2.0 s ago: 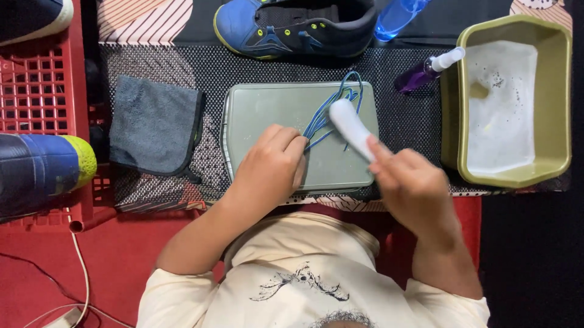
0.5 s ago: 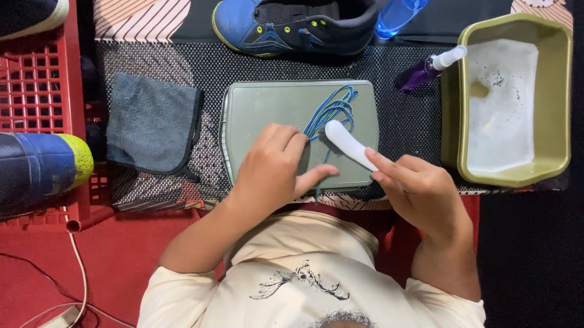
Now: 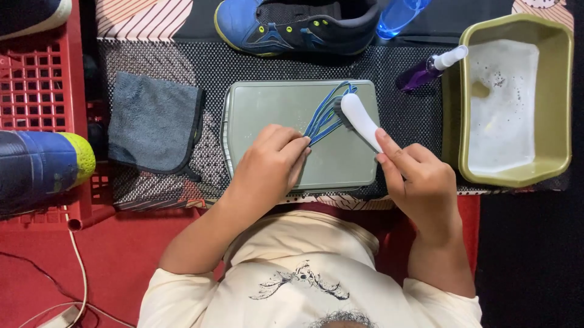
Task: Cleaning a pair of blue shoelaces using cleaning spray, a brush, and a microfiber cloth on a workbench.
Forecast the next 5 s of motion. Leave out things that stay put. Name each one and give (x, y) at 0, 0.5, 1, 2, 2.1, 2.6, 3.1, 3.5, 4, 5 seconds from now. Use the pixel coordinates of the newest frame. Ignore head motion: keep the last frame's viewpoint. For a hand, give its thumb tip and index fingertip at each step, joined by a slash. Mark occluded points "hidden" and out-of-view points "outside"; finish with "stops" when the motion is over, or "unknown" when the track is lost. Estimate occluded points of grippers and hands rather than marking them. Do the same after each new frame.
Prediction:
blue shoelaces: (324, 116) (322, 117) (336, 102) (329, 109) (330, 109) (325, 111) (339, 130) (323, 115) (331, 103) (332, 120)
white cleaning brush: (367, 126) (355, 115) (339, 132) (402, 105) (403, 104) (389, 114) (399, 112) (382, 125) (335, 138) (496, 112)
left hand: (305, 148)/(308, 143) (306, 141)/(307, 140) (301, 144)/(304, 140) (297, 146)/(297, 146) (298, 142)/(298, 142) (287, 150)/(293, 147) (307, 150)/(309, 151) (293, 139)/(300, 133) (294, 139)/(294, 130) (290, 146)/(303, 131)
right hand: (384, 155)/(377, 135) (374, 141)/(366, 124) (362, 159)/(349, 145) (410, 140)/(414, 113) (411, 141)/(413, 113) (396, 144)/(400, 118) (407, 143)/(411, 117) (389, 153)/(393, 127) (364, 162)/(353, 145) (496, 127)/(506, 122)

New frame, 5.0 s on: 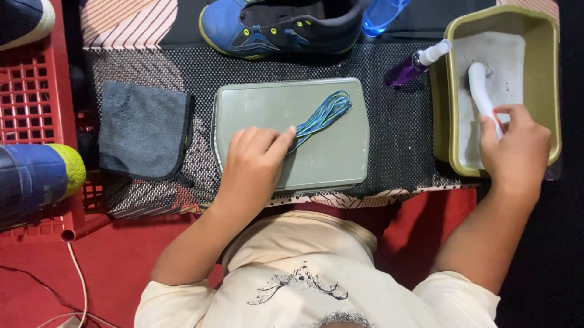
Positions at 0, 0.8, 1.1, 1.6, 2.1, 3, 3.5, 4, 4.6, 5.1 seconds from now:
blue shoelaces: (320, 118) (324, 124) (321, 123) (322, 120) (320, 102) (303, 127) (309, 120) stops
white cleaning brush: (485, 103) (512, 103) (512, 106) (547, 101) (329, 132) (336, 124) (354, 105) stops
left hand: (280, 147)/(291, 131) (290, 145)/(289, 144) stops
right hand: (486, 118)/(495, 112) (509, 127)/(521, 118) (509, 129)/(520, 121) (540, 135)/(544, 122) (359, 161)/(339, 142) (364, 157)/(342, 138) (375, 141)/(360, 115) (375, 139)/(362, 113) (371, 148)/(357, 122) (376, 145)/(362, 117)

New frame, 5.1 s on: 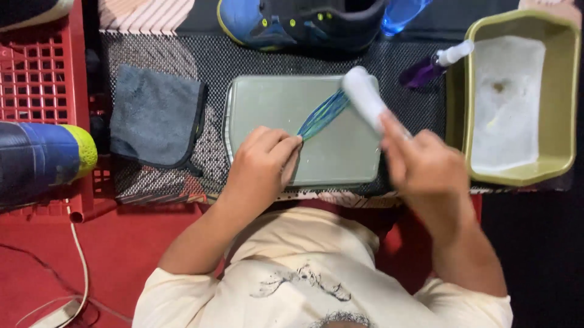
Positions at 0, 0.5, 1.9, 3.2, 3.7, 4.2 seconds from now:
white cleaning brush: (373, 108) (365, 106) (448, 124) (485, 134) hidden hidden
blue spray bottle: (403, 13) (403, 13) (403, 13) (403, 13) (434, 66) (468, 124)
right hand: (391, 146)/(379, 117) (390, 148)/(368, 122) (461, 157)/(471, 128) unknown

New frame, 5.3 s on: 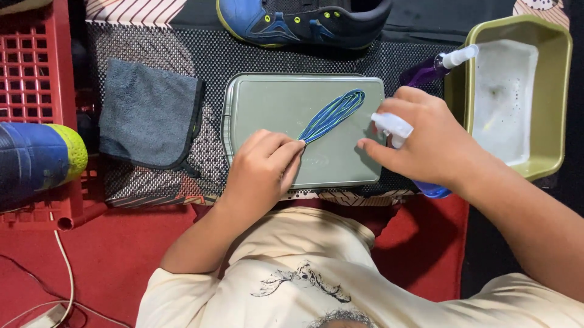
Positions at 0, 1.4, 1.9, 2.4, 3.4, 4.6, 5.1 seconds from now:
blue spray bottle: (420, 169) hidden hidden (435, 14) stops

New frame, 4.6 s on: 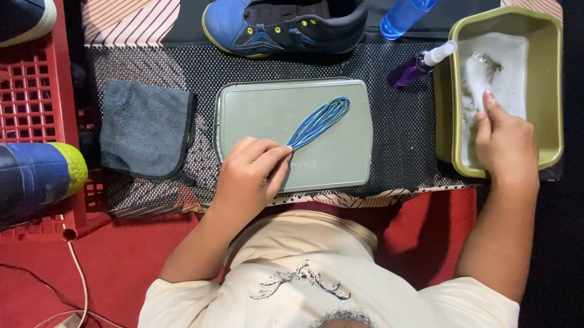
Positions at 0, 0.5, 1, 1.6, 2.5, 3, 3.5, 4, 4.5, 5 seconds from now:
blue shoelaces: (318, 122) (320, 122) (318, 124) (320, 122) (319, 123) (318, 124) (316, 123) (315, 118) (316, 117) (320, 108)
white cleaning brush: (481, 93) (473, 101) (488, 100) (508, 97) (556, 100) (556, 85) (451, 119) (347, 153) (324, 154) (330, 138)

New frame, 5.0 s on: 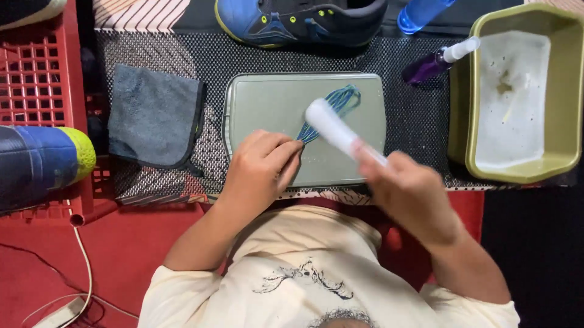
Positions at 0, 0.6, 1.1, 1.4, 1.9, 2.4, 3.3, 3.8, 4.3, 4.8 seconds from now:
blue shoelaces: (335, 103) (332, 110) (317, 131) (317, 130) (335, 110) (319, 127) (333, 109) (322, 117) (335, 110) (319, 118)
white cleaning brush: (342, 135) (338, 143) (347, 131) (349, 129) (340, 143) (358, 135) (336, 151) (356, 113) (331, 150) (352, 112)
right hand: (373, 173)/(356, 153) (370, 174)/(354, 156) (374, 165)/(356, 149) (371, 170)/(356, 155) (367, 177)/(347, 158) (383, 178)/(368, 154) (373, 187)/(354, 166) (375, 160)/(358, 137) (365, 184)/(345, 165) (371, 162)/(358, 141)

